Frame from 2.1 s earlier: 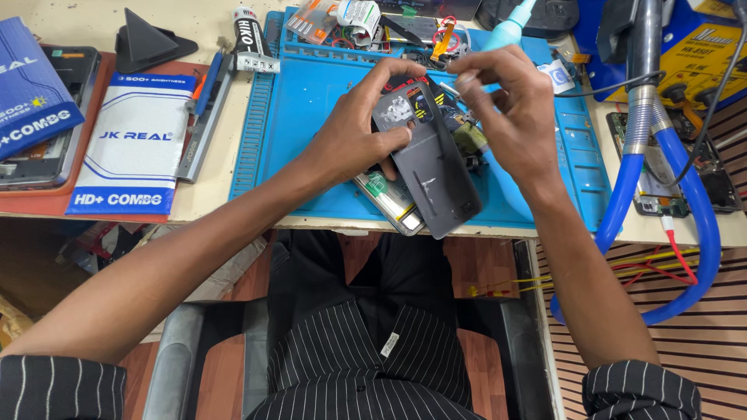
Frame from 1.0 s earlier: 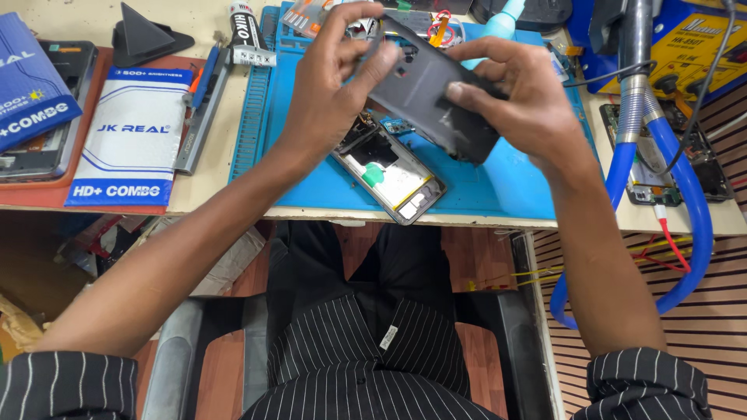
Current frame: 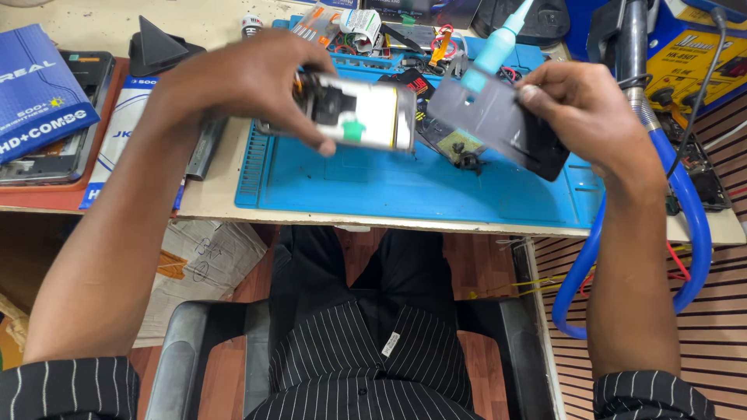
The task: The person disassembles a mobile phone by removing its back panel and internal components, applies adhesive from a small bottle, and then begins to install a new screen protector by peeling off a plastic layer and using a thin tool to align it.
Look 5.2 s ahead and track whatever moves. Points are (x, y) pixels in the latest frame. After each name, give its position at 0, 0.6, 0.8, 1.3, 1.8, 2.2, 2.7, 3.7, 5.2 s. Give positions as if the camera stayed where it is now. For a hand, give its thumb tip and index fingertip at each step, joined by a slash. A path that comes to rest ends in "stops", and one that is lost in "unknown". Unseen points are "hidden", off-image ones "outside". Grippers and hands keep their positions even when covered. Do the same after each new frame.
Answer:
black phone back panel: (500, 124) (401, 193) stops
opened phone body with exposed battery: (344, 112) (348, 107) (341, 117) (339, 139) stops
small camera lens cover: (399, 135) (399, 135) (405, 133) (418, 126) (417, 129) (415, 139) (422, 130) (432, 136) (398, 183)
left hand: (316, 156)/(321, 89) (342, 148)/(335, 75) (332, 158)/(330, 95) (397, 131)/(389, 79) (402, 131)/(403, 120) (409, 135)/(411, 127) (407, 127)/(409, 121) (413, 129)/(420, 121) (433, 116)/(455, 85)
right hand: (519, 95)/(514, 99) (415, 148)/(419, 118) (424, 144)/(422, 123) (440, 123)/(442, 123) (497, 109)/(453, 95) (426, 132)/(427, 128) (488, 74)/(482, 104) (447, 123)/(441, 128) (449, 121)/(456, 101)

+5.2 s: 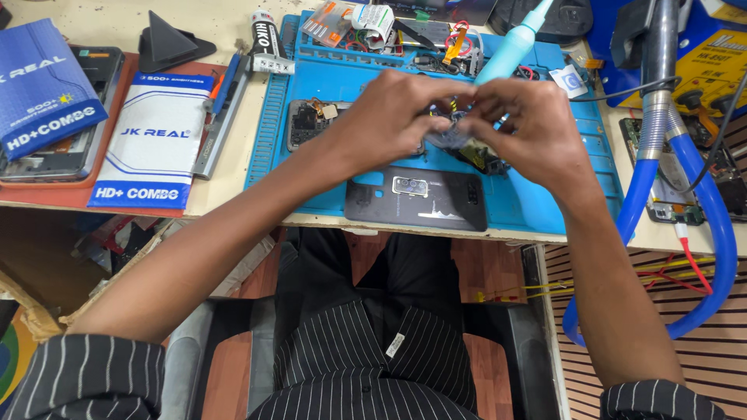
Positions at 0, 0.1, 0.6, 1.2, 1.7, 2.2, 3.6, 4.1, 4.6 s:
opened phone body with exposed battery: (321, 123) (321, 123) (321, 123) (368, 127) (407, 160) (402, 180) (399, 170) (403, 174) (393, 168)
left hand: (449, 121)/(472, 91) (432, 125)/(436, 110) (402, 206)/(402, 136) (386, 163)/(403, 83) (445, 140)/(455, 107) (430, 162)/(444, 137) (435, 148)/(446, 122) (430, 144)/(429, 127) (427, 131)/(444, 99)
right hand: (464, 126)/(471, 106) (449, 150)/(451, 138) (425, 168)/(429, 161) (444, 130)/(444, 112) (462, 107)/(447, 109) (449, 121)/(451, 142) (460, 124)/(469, 94) (444, 118)/(443, 109) (437, 105)/(447, 97)

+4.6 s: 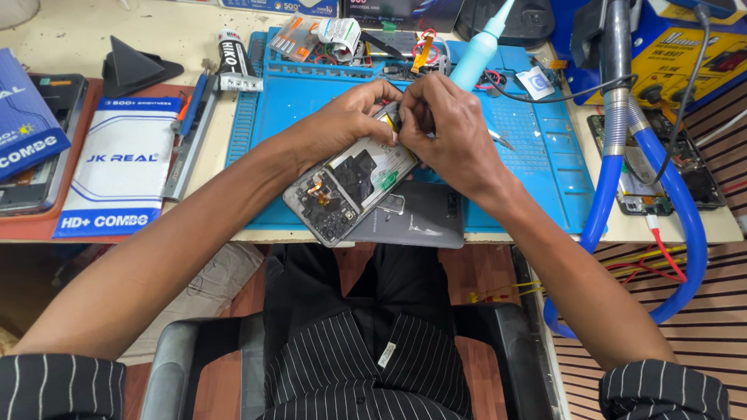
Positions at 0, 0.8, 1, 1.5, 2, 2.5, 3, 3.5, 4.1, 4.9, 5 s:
black phone back panel: (406, 216) (406, 216) (406, 216) (406, 216) (406, 216) (377, 197) (327, 190) stops
opened phone body with exposed battery: (354, 177) (362, 179) (353, 186) (362, 177) (336, 132) (337, 136) (336, 138) (337, 137) (344, 165) (369, 190) (368, 191)
left hand: (394, 139)/(409, 107) (400, 147)/(400, 114) (396, 147)/(402, 134) (395, 151)/(405, 107) (354, 64)/(362, 83) (360, 59)/(367, 79) (363, 62)/(367, 78) (363, 64)/(366, 81) (388, 97)/(392, 117) (392, 126)/(400, 119) (394, 126)/(398, 121)
right hand: (402, 114)/(410, 105) (415, 106)/(413, 116) (442, 81)/(438, 97) (441, 92)/(459, 125) (425, 265)/(396, 170) (406, 175)/(400, 137) (411, 139)/(412, 123) (445, 121)/(422, 96) (434, 93)/(420, 101) (400, 121)/(390, 120) (398, 122)/(388, 121)

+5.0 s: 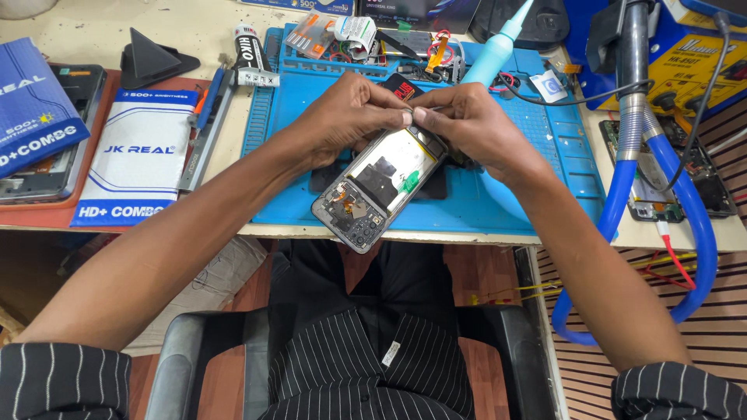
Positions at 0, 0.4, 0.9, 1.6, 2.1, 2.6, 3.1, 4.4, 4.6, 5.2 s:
opened phone body with exposed battery: (381, 186) (383, 185) (381, 181) (397, 202) (397, 200) (399, 202) stops
left hand: (409, 121)/(412, 117) (409, 118)/(410, 114) (390, 114)/(407, 112) (404, 122)/(411, 124) (396, 135)/(410, 124) (404, 137)/(409, 128) (395, 142)/(404, 130) (415, 138)/(407, 130) stops
right hand: (413, 117)/(402, 116) (424, 112)/(407, 114) (429, 122)/(417, 117) (428, 130)/(416, 118) (426, 131)/(417, 119) (428, 132)/(420, 120) (425, 134)/(420, 122) (424, 131)/(422, 118) stops

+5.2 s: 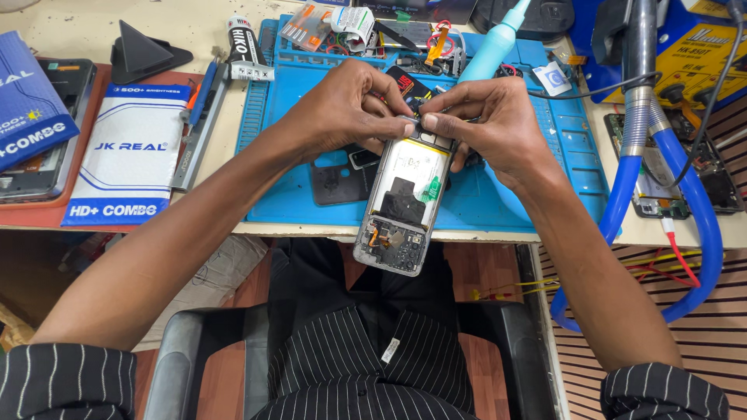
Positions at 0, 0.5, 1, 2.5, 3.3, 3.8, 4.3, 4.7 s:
left hand: (413, 129)/(408, 123) (410, 121)/(407, 119) (415, 134)/(406, 129) (400, 108)/(400, 116) (406, 104)/(400, 108) (407, 129)/(399, 113) (416, 123)/(401, 120) (413, 133)/(399, 125)
right hand: (427, 123)/(424, 111) (426, 120)/(424, 110) (423, 125)/(422, 115) (409, 139)/(405, 118) (419, 121)/(421, 120) (447, 79)/(441, 116) (426, 117)/(422, 119) (423, 125)/(421, 129)

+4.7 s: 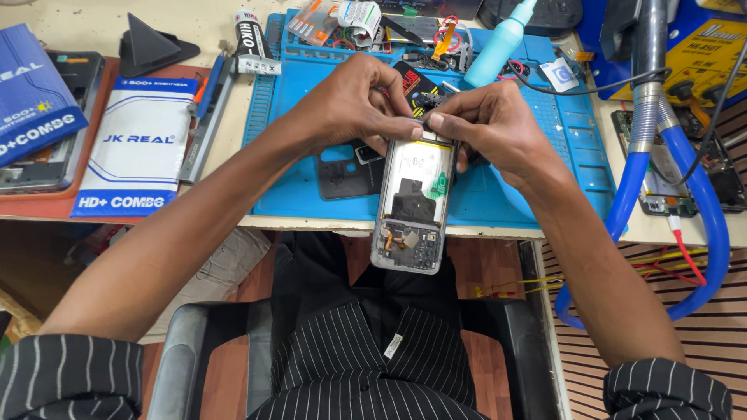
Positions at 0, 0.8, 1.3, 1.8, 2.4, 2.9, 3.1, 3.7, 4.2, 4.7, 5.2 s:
opened phone body with exposed battery: (414, 197) (422, 203) (418, 194) (414, 199) (414, 203) (408, 194) (412, 201) (410, 192) (409, 190) (410, 192) (417, 167)
left hand: (421, 131)/(407, 122) (425, 141)/(404, 130) (413, 132)/(410, 117) (430, 131)/(401, 125) (427, 135)/(403, 129) (416, 128)/(411, 116) (422, 131)/(408, 125) (427, 104)/(408, 112) (388, 83)/(401, 63) (414, 116)/(411, 115) (408, 125)/(414, 97)
right hand: (430, 123)/(428, 126) (431, 127)/(430, 130) (434, 116)/(431, 121) (433, 120)/(429, 124) (431, 125)/(428, 131) (434, 116)/(430, 120) (431, 122)/(429, 125) (435, 112)/(429, 117) (433, 115)/(426, 120) (438, 112)/(426, 116) (456, 93)/(442, 95)

